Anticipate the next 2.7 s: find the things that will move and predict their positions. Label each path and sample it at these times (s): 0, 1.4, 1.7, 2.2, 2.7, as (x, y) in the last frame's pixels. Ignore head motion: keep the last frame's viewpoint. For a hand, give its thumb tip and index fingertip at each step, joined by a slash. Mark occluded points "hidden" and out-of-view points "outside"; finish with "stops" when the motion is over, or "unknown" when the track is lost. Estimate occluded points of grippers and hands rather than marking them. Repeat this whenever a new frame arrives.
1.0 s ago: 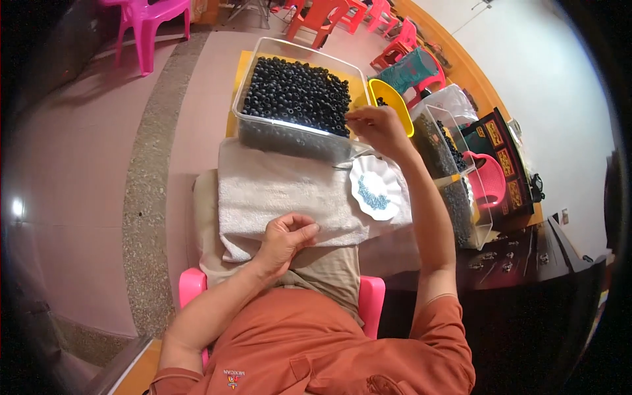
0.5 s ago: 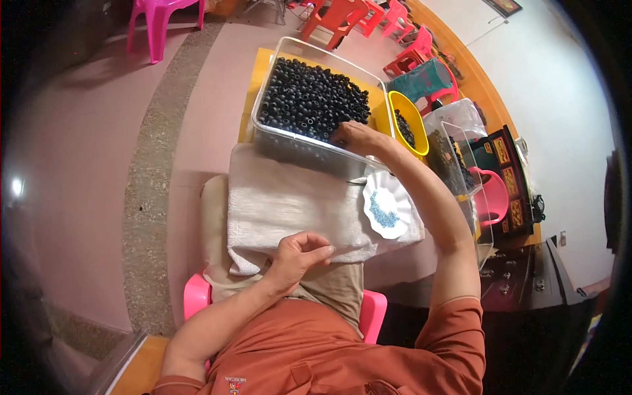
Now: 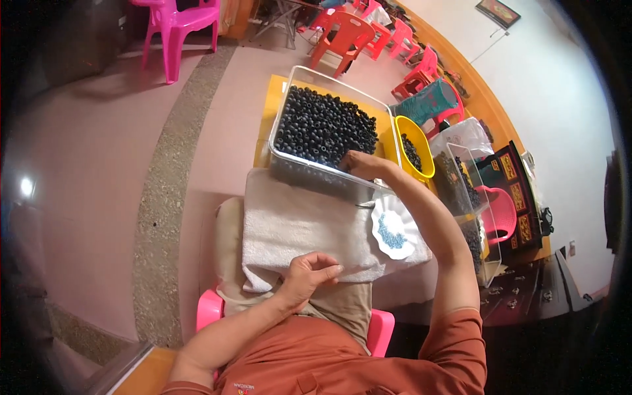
right hand: (346, 180)/(340, 180) (338, 191)/(334, 183) (339, 194)/(338, 183) (342, 192)/(339, 182) (345, 175)/(339, 170)

